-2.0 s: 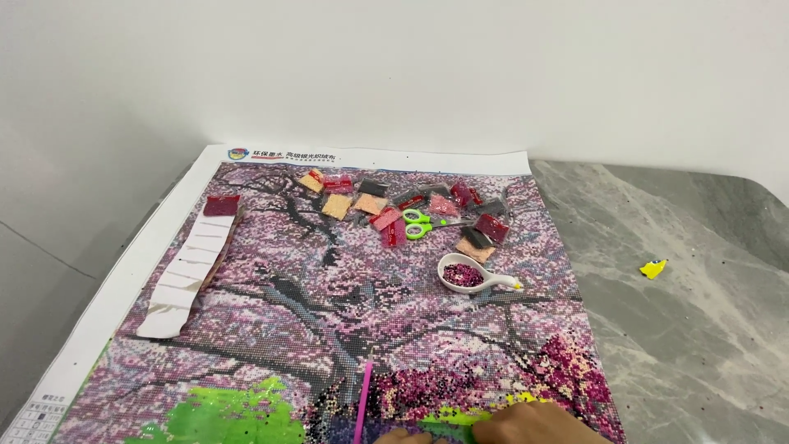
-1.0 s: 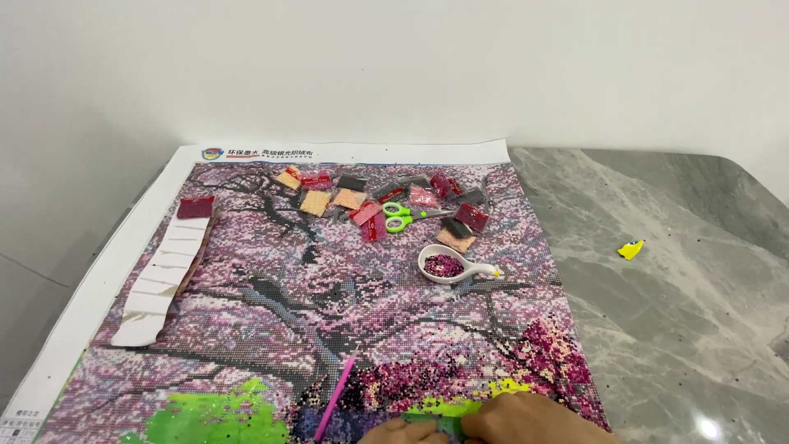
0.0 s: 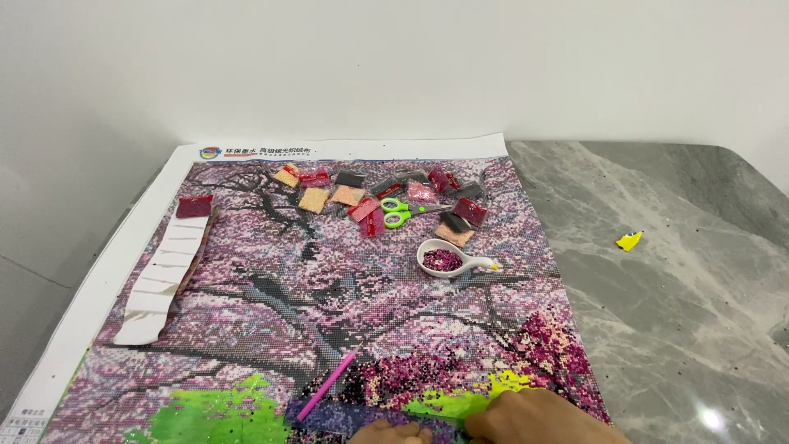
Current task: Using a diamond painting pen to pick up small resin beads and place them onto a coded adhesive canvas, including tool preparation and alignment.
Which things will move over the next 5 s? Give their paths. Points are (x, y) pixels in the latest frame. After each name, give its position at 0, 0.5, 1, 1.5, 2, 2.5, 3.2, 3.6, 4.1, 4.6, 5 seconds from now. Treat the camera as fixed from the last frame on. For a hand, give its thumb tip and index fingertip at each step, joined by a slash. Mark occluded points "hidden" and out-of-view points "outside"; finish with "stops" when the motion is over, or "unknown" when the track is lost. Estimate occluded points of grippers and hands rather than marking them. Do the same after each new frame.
translucent blue plastic ruler: (399, 422) (432, 430) (433, 430) (429, 431) (429, 431) (425, 429) outside outside outside outside outside
left hand: outside/(433, 432) (425, 421)/(424, 403) (428, 425)/(421, 407) (428, 426)/(424, 406) (424, 426)/(422, 411) outside/(414, 410) outside/(410, 414) (436, 410)/(422, 387) (446, 393)/(419, 380) outside outside
right hand: outside (486, 443)/outside (482, 442)/outside (488, 443)/outside (487, 442)/outside (494, 439)/(492, 443) outside outside outside outside outside

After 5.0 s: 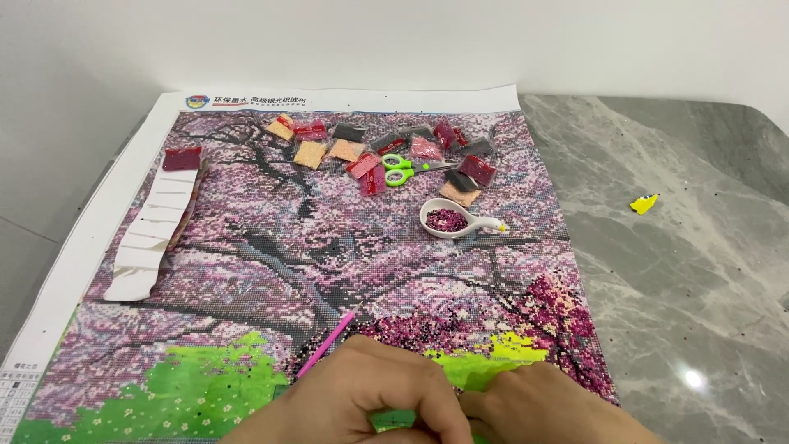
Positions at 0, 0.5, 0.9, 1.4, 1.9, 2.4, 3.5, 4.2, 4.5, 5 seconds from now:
pink diamond painting pen: (324, 345) (324, 345) (324, 345) (324, 345) (324, 345) (324, 345) (324, 345) (324, 345) (323, 329) (322, 306)
translucent blue plastic ruler: (394, 419) (453, 394) (448, 386) (401, 383) stops
left hand: (456, 437)/outside (430, 427)/(443, 441) (425, 443)/(457, 440) (454, 432)/(489, 440) (466, 443)/(488, 439) (467, 403)/(469, 403) (467, 416)/(450, 377) (470, 407)/(450, 384) (385, 336)/(374, 315) (284, 301)/(301, 300)
right hand: (483, 427)/(492, 435) (473, 408)/(490, 406) (469, 395)/(489, 389) (481, 421)/(495, 434) (478, 413)/(512, 437) (472, 412)/(505, 437) (461, 415)/(491, 433) (465, 408)/(495, 430) (468, 396)/(496, 424) (466, 389)/(448, 363)

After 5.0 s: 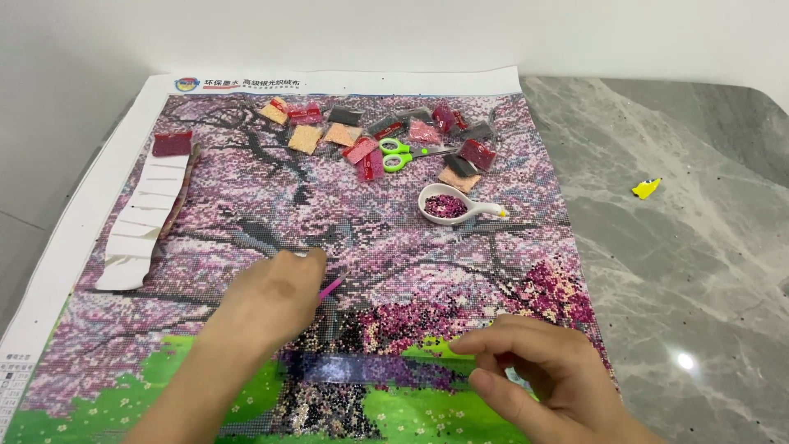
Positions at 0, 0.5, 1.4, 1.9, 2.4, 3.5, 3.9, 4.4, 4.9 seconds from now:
pink diamond painting pen: (323, 294) (387, 286) (492, 421) (500, 431) (509, 443) (448, 435) (443, 432) (442, 387) (443, 377)
small red wax square: hidden (480, 360) (490, 412) (504, 426) (506, 435) (498, 429) (492, 428) (500, 432) (499, 437)
left hand: (284, 288)/(302, 287) (363, 317)/(376, 318) (460, 411)/outside unknown
right hand: (472, 375)/(453, 350) (477, 381)/(446, 329) outside/(455, 352) outside/(471, 369) outside/(462, 387) (504, 417)/(481, 360) (497, 407)/(476, 355) stops

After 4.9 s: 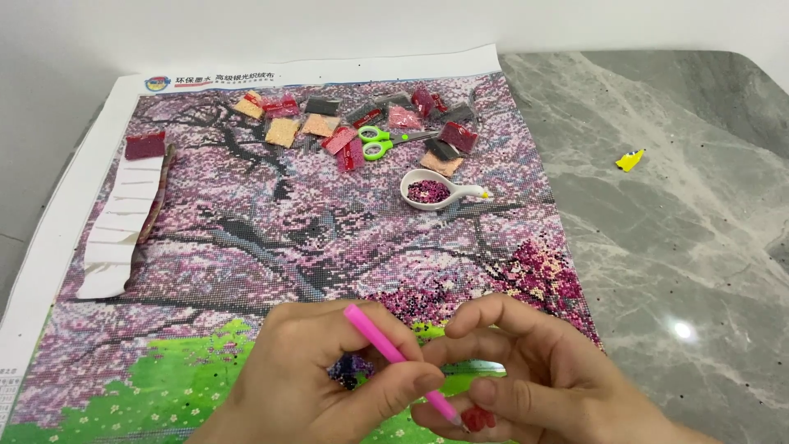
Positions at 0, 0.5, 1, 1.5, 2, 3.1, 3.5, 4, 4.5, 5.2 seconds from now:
pink diamond painting pen: (402, 364) (398, 377) (382, 385) (403, 415) (409, 410) (398, 386) (401, 398) (414, 408) (410, 412) (400, 403)
left hand: (436, 371)/(421, 367) (436, 382)/(419, 382) (438, 393)/(419, 385) (468, 417)/(448, 412) (473, 405)/(457, 402) (451, 397)/(446, 387) (458, 412)/(453, 396) (463, 426)/(462, 403) (466, 423)/(458, 407) (459, 408)/(451, 399)

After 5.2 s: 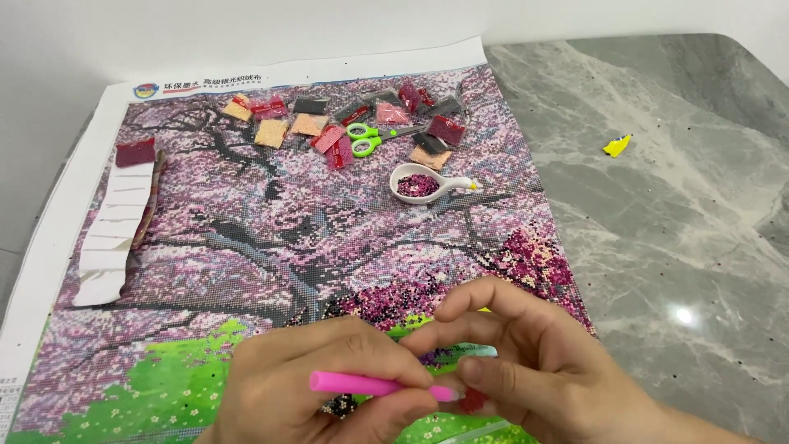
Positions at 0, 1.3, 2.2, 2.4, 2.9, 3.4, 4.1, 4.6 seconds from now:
pink diamond painting pen: (381, 387) (385, 396) (347, 365) (350, 360) (402, 374) (421, 375) (422, 371) (329, 305)
small red wax square: (471, 400) (479, 397) (483, 402) (479, 395) (451, 344) (448, 326) stops
left hand: (438, 389)/(431, 382) (436, 404)/(427, 390) (344, 347)/(381, 369) (354, 346)/(384, 364) (398, 366)/(440, 381) (443, 391)/(443, 388) (443, 385)/(440, 386) (338, 300)/(344, 302)
right hand: (459, 367)/(441, 322) (463, 358)/(444, 319) (465, 363)/(445, 323) (463, 360)/(442, 320) (438, 320)/(426, 295) (436, 307)/(425, 301) stops

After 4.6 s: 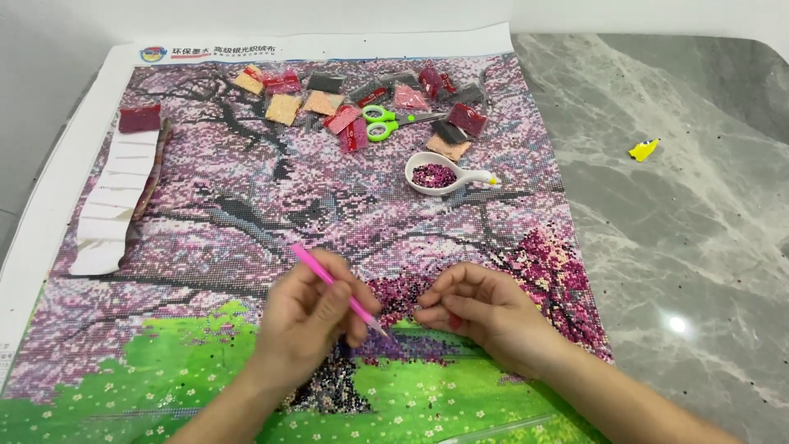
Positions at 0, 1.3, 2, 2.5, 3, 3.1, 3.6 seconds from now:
pink diamond painting pen: (338, 289) (331, 268) (343, 284) (320, 258) (304, 250) (295, 245) (263, 228)
small red wax square: (455, 322) (456, 338) hidden hidden hidden hidden hidden
left hand: (348, 284)/(354, 286) (348, 278)/(347, 274) (365, 298)/(357, 294) (335, 268)/(341, 266) (320, 254)/(329, 256) (308, 244)/(322, 248) (260, 215)/(285, 227)
right hand: (444, 302)/(438, 294) (435, 312)/(428, 311) stops

